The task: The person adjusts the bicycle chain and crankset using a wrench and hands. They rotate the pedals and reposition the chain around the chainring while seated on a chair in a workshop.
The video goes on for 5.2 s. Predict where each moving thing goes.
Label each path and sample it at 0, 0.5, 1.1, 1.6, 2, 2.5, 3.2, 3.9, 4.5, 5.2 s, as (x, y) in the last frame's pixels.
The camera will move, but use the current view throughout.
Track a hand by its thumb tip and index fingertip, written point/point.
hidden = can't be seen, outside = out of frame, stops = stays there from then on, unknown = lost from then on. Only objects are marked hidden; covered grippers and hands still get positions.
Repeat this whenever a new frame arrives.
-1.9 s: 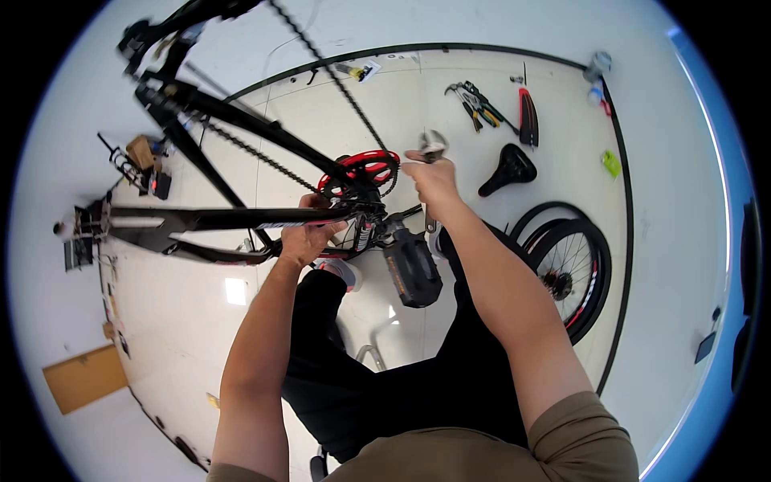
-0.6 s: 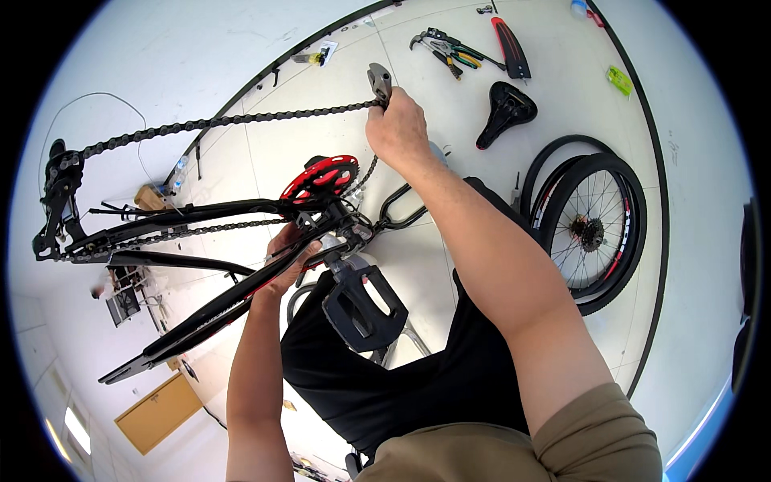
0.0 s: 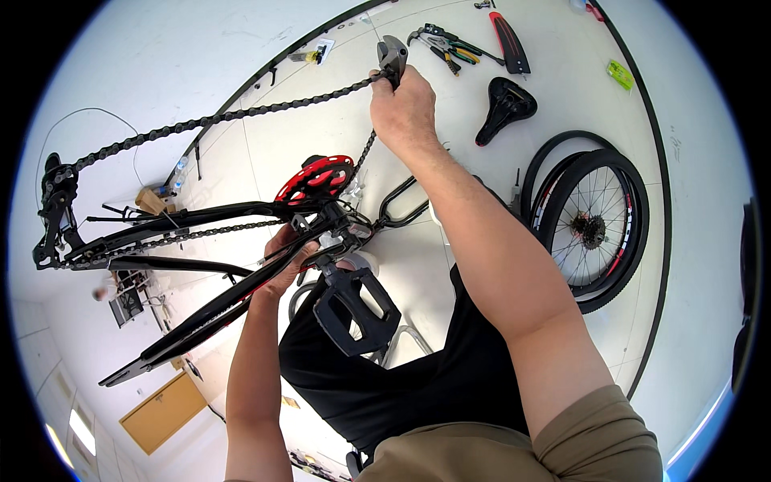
black bicycle frame: (271, 241) (271, 240) (269, 243) (263, 245) (266, 245) (278, 247) (280, 246) (277, 247) (281, 253) (298, 252)
adjustable wrench: (393, 75) (375, 95) (338, 124) (311, 146) (324, 152) (338, 139) (327, 162) (321, 168) (313, 171) (314, 172)
bicycle chain: (255, 111) (242, 119) (209, 137) (204, 162) (224, 143) (263, 128) (259, 143) (256, 142) (248, 146) (255, 143)
red chainring crankset with pedals: (317, 182) (317, 182) (318, 185) (318, 183) (316, 189) (320, 183) (316, 188) (309, 197) (305, 200) (312, 197)
right hand: (377, 79)/(386, 83) (350, 71)/(345, 81) (321, 86)/(317, 117) (281, 123)/(296, 156) (288, 146)/(290, 156) (308, 121)/(305, 143) (295, 165)/(297, 171) (284, 179)/(288, 178) (276, 184)/(285, 182) (281, 180)/(287, 179)

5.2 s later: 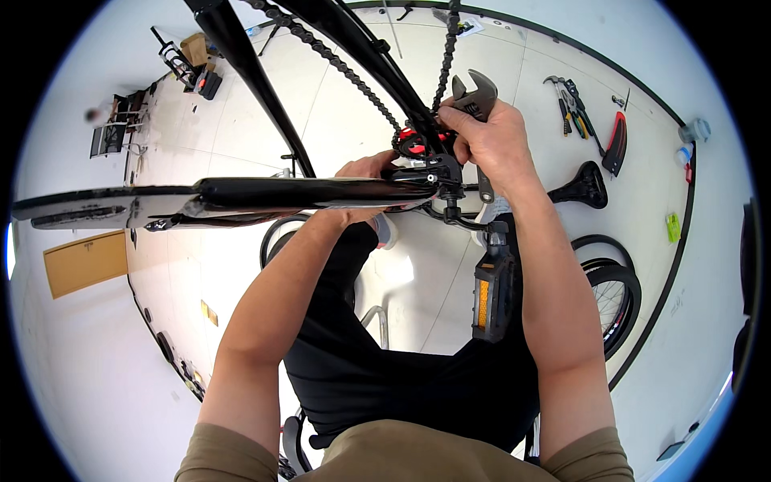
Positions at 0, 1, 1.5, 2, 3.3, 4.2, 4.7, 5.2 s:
black bicycle frame: (367, 183) (370, 186) (372, 181) (378, 174) (388, 177) (388, 177) (287, 154) (304, 191)
adjustable wrench: (479, 133) (473, 146) (468, 143) (469, 140) (468, 139) (467, 136) (479, 139) (547, 248)
bicycle chain: (447, 60) (443, 58) (460, 19) (451, 23) (460, 29) (457, 6) outside outside
red chainring crankset with pedals: (422, 145) (421, 145) (423, 149) (422, 142) (424, 144) (418, 143) (433, 152) (468, 135)
left hand: (415, 194)/(403, 169) (414, 194)/(401, 167) (414, 193)/(397, 157) (404, 170)/(389, 143) (393, 147)/(391, 139) (392, 169)/(382, 155) (196, 121)/(203, 87) (314, 2)/(335, 28)
right hand: (444, 111)/(443, 115) (459, 146)/(432, 122) (457, 149)/(432, 115) (457, 146)/(436, 123) (454, 148)/(437, 135) (447, 139)/(430, 128) (472, 146)/(456, 122) (569, 206)/(554, 189)

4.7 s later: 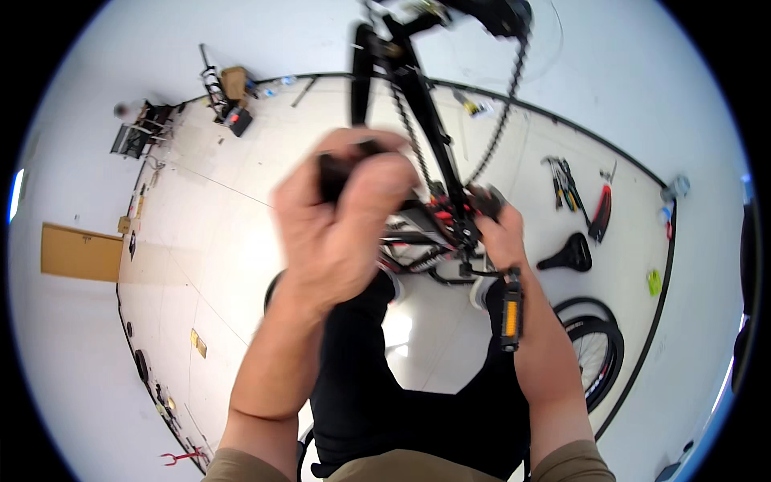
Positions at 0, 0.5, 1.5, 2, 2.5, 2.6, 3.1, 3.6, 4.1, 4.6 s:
black bicycle frame: (428, 199) (388, 228) (409, 254) (408, 256) (384, 240) (383, 248) (382, 252) (384, 263) (393, 244) (423, 250)
adjustable wrench: (488, 211) (536, 300) (473, 346) (483, 350) (461, 340) (462, 336) (501, 331) (466, 336) (492, 338) (472, 352)
red chainring crankset with pedals: (452, 219) (468, 215) (444, 246) (427, 262) (421, 255) (429, 257) (444, 242) (432, 256) (444, 258) (443, 262)
left hand: (390, 165)/(371, 143) (448, 124)/(433, 129) (433, 124)/(429, 135) (434, 123)/(430, 135) (441, 120)/(430, 130) (449, 121)/(435, 130) (449, 118)/(432, 132) (449, 121)/(430, 143) (461, 121)/(446, 124) (413, 124)/(402, 148)
right hand: (482, 216)/(471, 197) (554, 263)/(542, 251) (492, 295)/(477, 300) (506, 304)/(491, 313) (457, 292)/(471, 290) (468, 289)/(475, 290) (515, 277)/(518, 281) (484, 280)/(472, 287) (514, 293)/(505, 285) (485, 314)/(478, 318)

